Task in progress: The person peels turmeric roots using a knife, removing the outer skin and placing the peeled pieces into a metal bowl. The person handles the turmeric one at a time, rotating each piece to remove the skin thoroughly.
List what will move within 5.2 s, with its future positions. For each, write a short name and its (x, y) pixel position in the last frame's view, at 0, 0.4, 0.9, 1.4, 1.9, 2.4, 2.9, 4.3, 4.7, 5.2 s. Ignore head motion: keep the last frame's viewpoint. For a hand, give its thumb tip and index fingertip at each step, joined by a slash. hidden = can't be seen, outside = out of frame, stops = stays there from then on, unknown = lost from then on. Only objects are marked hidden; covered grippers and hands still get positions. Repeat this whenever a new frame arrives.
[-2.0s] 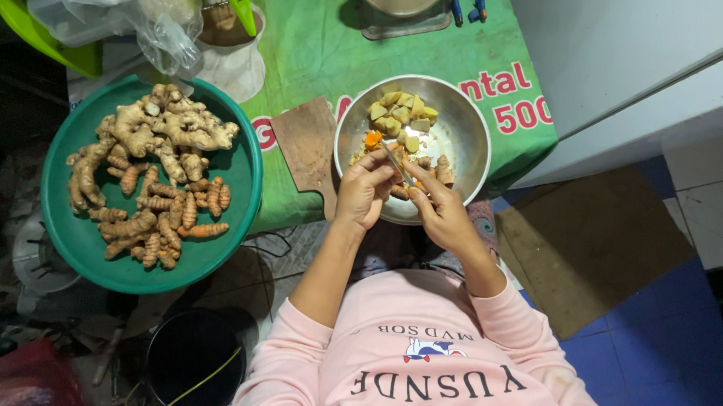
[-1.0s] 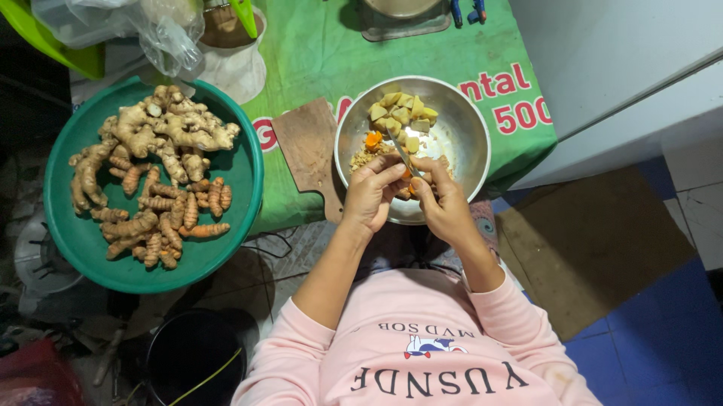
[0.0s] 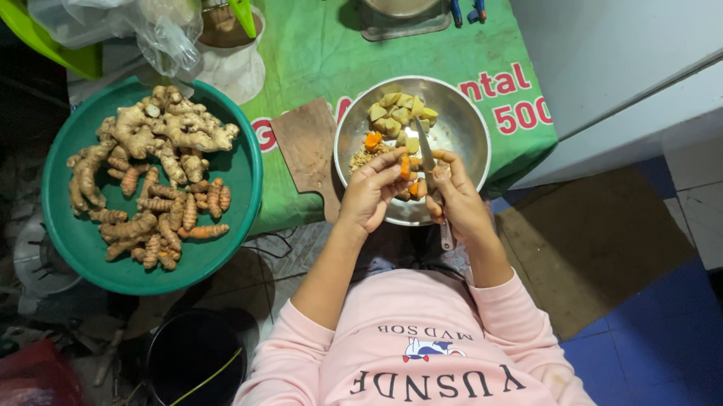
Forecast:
small knife with pink handle: (432, 180) (427, 185) (409, 180) (409, 179) (414, 178) (422, 175) (435, 181) (416, 175) (413, 184) (412, 183)
right hand: (439, 168)/(430, 158) (426, 176)/(418, 160) (411, 191)/(407, 159) (410, 189)/(407, 166) (415, 186)/(414, 159) (423, 179)/(417, 166) (445, 164)/(435, 164) (420, 188)/(416, 158) (416, 197)/(413, 163) (414, 195)/(410, 167)

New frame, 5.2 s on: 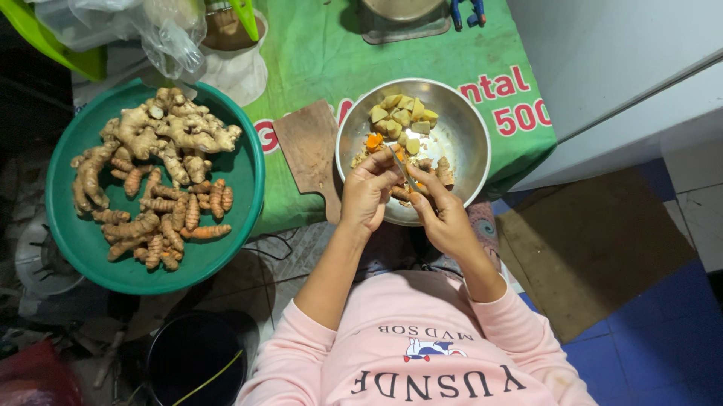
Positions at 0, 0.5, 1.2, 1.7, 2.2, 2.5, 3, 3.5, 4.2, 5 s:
small knife with pink handle: (411, 184) (412, 181) (417, 180) (420, 180) (426, 180) (436, 187) (423, 180) (412, 184) (413, 181) (419, 179)
small orange turmeric piece: (400, 158) (403, 161) (406, 163) (413, 172) (414, 175) (409, 168) (406, 164) (403, 160) (405, 168) (409, 171)
left hand: (398, 172)/(396, 150) (400, 170)/(400, 152) (403, 172)/(404, 154) (407, 175)/(410, 160) (409, 178)/(414, 162) (401, 173)/(408, 155) (402, 169)/(404, 150) (397, 172)/(394, 150) (402, 177)/(401, 158) (406, 179)/(407, 158)
right hand: (414, 196)/(409, 168) (413, 195)/(412, 164) (419, 195)/(416, 162) (422, 187)/(419, 166) (426, 185)/(421, 169) (440, 175)/(431, 166) (428, 186)/(423, 162) (417, 197)/(413, 164) (413, 189)/(412, 172) (422, 186)/(418, 170)

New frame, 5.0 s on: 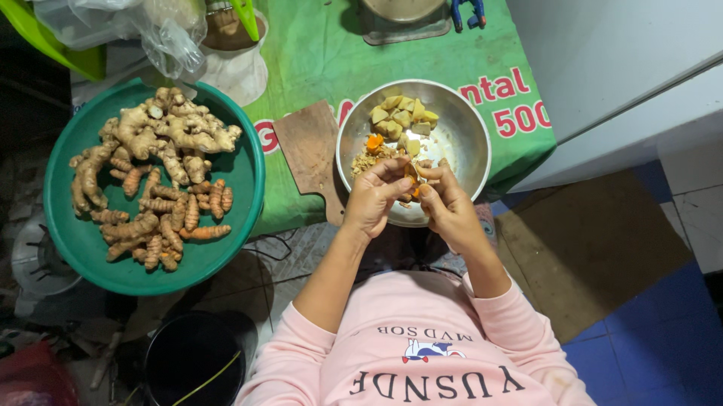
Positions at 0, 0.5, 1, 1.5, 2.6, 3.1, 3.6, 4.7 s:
small knife with pink handle: (420, 180) (418, 181) (420, 181) (435, 185) (413, 186) (415, 183) (415, 183) (429, 186)
right hand: (423, 187)/(419, 171) (419, 190)/(415, 168) (422, 189)/(418, 174) (441, 177)/(429, 185) (417, 198)/(413, 167) (415, 191)/(415, 170) (416, 193)/(414, 169) (432, 181)/(425, 174)

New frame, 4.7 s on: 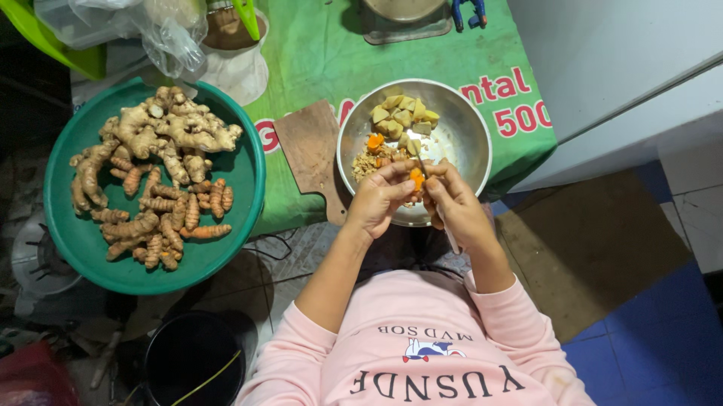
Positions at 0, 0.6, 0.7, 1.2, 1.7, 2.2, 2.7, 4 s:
small knife with pink handle: (429, 185) (419, 182) (414, 183) (414, 186) (417, 184) (427, 186) (419, 182) (414, 185)
small orange turmeric piece: (416, 177) (402, 164) (400, 164) (404, 162) (408, 170) (412, 174) (405, 171) (406, 168)
left hand: (410, 184)/(415, 163) (400, 173)/(400, 155) (399, 173)/(398, 155) (400, 174)/(398, 155) (402, 175)/(401, 159) (402, 174)/(406, 156) (399, 174)/(400, 156) (400, 177)/(404, 162)
right hand: (432, 180)/(425, 173) (422, 190)/(417, 165) (419, 194)/(415, 165) (416, 196)/(413, 169) (417, 193)/(418, 170) (432, 185)/(421, 172) (424, 189)/(423, 173) (416, 195)/(413, 168)

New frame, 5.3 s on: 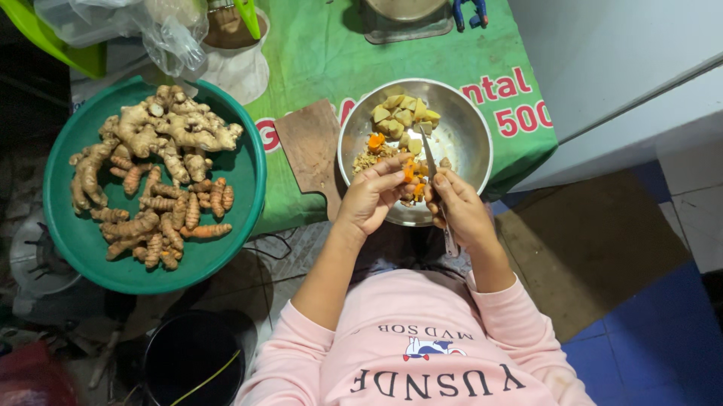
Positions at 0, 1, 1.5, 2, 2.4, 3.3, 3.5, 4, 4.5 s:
small knife with pink handle: (435, 184) (416, 184) (435, 183) (422, 180) (414, 185) (422, 182) (410, 186) (410, 183) (427, 181)
right hand: (437, 176)/(427, 179) (417, 194)/(415, 165) (440, 177)/(431, 164) (423, 187)/(425, 168) (413, 196)/(413, 166) (423, 184)/(418, 175) (413, 198)/(414, 169) (411, 195)/(410, 169) (433, 181)/(420, 170)

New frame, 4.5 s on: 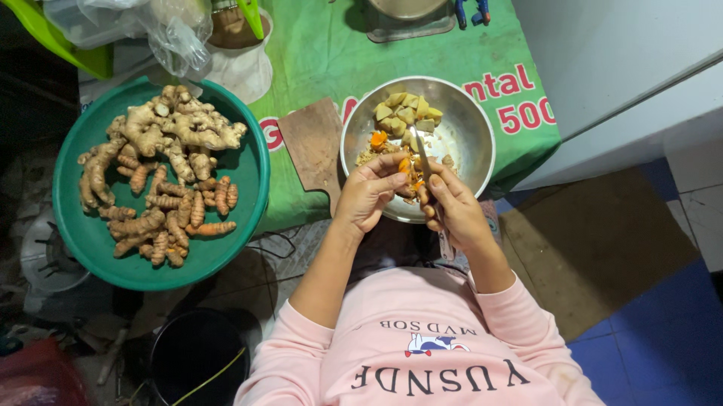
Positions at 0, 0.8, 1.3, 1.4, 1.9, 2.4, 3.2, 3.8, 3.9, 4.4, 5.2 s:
small knife with pink handle: (428, 179) (412, 184) (426, 183) (434, 184) (425, 181) (415, 180) (415, 185) (430, 181) (422, 181) (412, 186) (413, 183)
right hand: (434, 180)/(421, 169) (414, 197)/(412, 167) (432, 180)/(422, 166) (440, 175)/(427, 164) (426, 187)/(425, 167) (417, 190)/(416, 169) (416, 197)/(415, 170) (434, 178)/(427, 177) (427, 186)/(425, 175) (415, 198)/(412, 171) (413, 192)/(412, 168)

